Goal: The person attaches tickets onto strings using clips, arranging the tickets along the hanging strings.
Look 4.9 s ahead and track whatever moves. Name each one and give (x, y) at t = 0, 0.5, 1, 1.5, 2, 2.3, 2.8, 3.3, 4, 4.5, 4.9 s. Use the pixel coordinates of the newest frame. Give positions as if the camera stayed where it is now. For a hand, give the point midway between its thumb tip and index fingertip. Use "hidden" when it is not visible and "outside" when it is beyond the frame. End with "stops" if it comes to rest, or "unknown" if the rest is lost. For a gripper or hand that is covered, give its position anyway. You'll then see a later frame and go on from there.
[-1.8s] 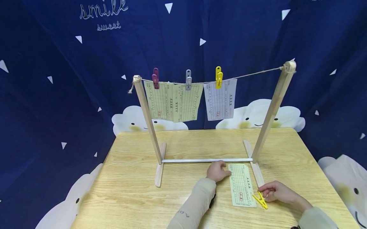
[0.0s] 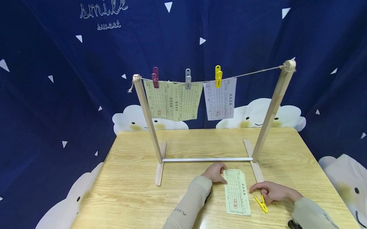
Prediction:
pale green paper ticket: (237, 191) (237, 191) (237, 190) (237, 188) (236, 186) (233, 186) (233, 184) (233, 180) (232, 177) (234, 170) (234, 167)
yellow plastic clothespin: (262, 204) (262, 204) (261, 204) (258, 202) (259, 201) (261, 200) (261, 193) (262, 188) (266, 180) (270, 170) (272, 165)
left hand: (228, 177) (228, 177) (227, 177) (225, 178) (223, 173) (221, 172) (222, 170) (222, 168) (224, 163) (225, 158) (225, 155)
right hand: (260, 198) (262, 198) (263, 201) (264, 201) (265, 198) (265, 195) (262, 185) (265, 183) (270, 176) (276, 167) (276, 163)

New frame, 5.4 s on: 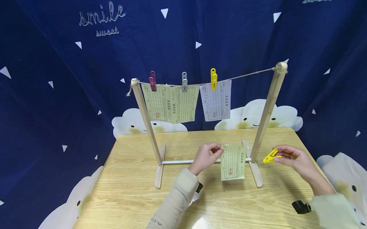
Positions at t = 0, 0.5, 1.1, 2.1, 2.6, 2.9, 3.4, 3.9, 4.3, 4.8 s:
pale green paper ticket: (233, 162) (232, 157) (235, 148) (239, 132) (241, 121) (242, 114) (249, 106) (250, 100) (251, 98) (252, 97)
yellow plastic clothespin: (271, 156) (271, 152) (275, 144) (280, 120) (283, 105) (287, 95) (293, 79) (286, 63) (275, 60) (267, 58)
left hand: (224, 150) (222, 147) (224, 139) (228, 122) (231, 113) (231, 106) (237, 98) (239, 91) (240, 89) (241, 88)
right hand: (275, 154) (275, 150) (279, 143) (286, 118) (289, 102) (294, 92) (300, 74) (295, 58) (283, 55) (272, 55)

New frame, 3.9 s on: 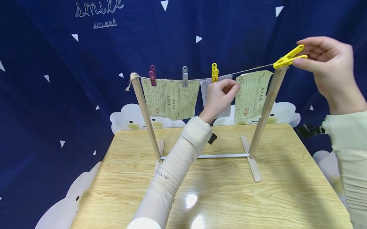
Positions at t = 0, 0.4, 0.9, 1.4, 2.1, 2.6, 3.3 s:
yellow plastic clothespin: (288, 58) (277, 55) (269, 53) (265, 57) (259, 65) stops
right hand: (297, 53) (285, 50) (274, 49) (271, 51) (263, 59) (260, 62) (258, 59)

